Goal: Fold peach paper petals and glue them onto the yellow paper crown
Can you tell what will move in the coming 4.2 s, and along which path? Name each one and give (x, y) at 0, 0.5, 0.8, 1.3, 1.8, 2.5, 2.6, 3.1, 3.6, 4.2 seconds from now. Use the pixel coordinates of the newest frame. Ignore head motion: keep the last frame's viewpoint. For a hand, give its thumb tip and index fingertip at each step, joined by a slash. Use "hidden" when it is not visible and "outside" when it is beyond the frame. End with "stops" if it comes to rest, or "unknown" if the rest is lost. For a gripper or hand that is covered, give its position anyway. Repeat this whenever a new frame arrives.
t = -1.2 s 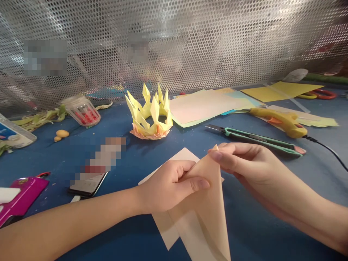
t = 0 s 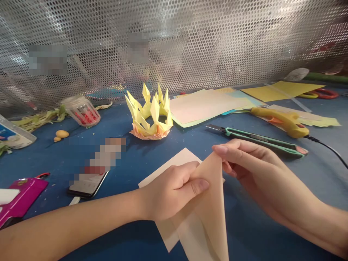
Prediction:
folded peach paper sheet: (206, 204) (206, 204) (206, 203) (204, 203) (194, 185) (187, 171) (187, 169) (189, 161) (193, 158) (193, 155)
left hand: (213, 180)/(217, 185) (212, 178)/(223, 181) (209, 176)/(217, 181) (201, 164)/(198, 174) (191, 155)/(188, 165) (173, 142)/(175, 138) (173, 141)/(176, 140) (176, 140)/(155, 117) (202, 172)/(190, 133) (199, 163)/(203, 150)
right hand: (212, 148)/(226, 167) (207, 154)/(210, 158) (212, 145)/(219, 168) (200, 166)/(212, 175) (196, 172)/(209, 176) (199, 167)/(214, 174) (199, 165)/(211, 172) (216, 154)/(210, 159) (213, 149)/(212, 151) (210, 160)/(209, 153)

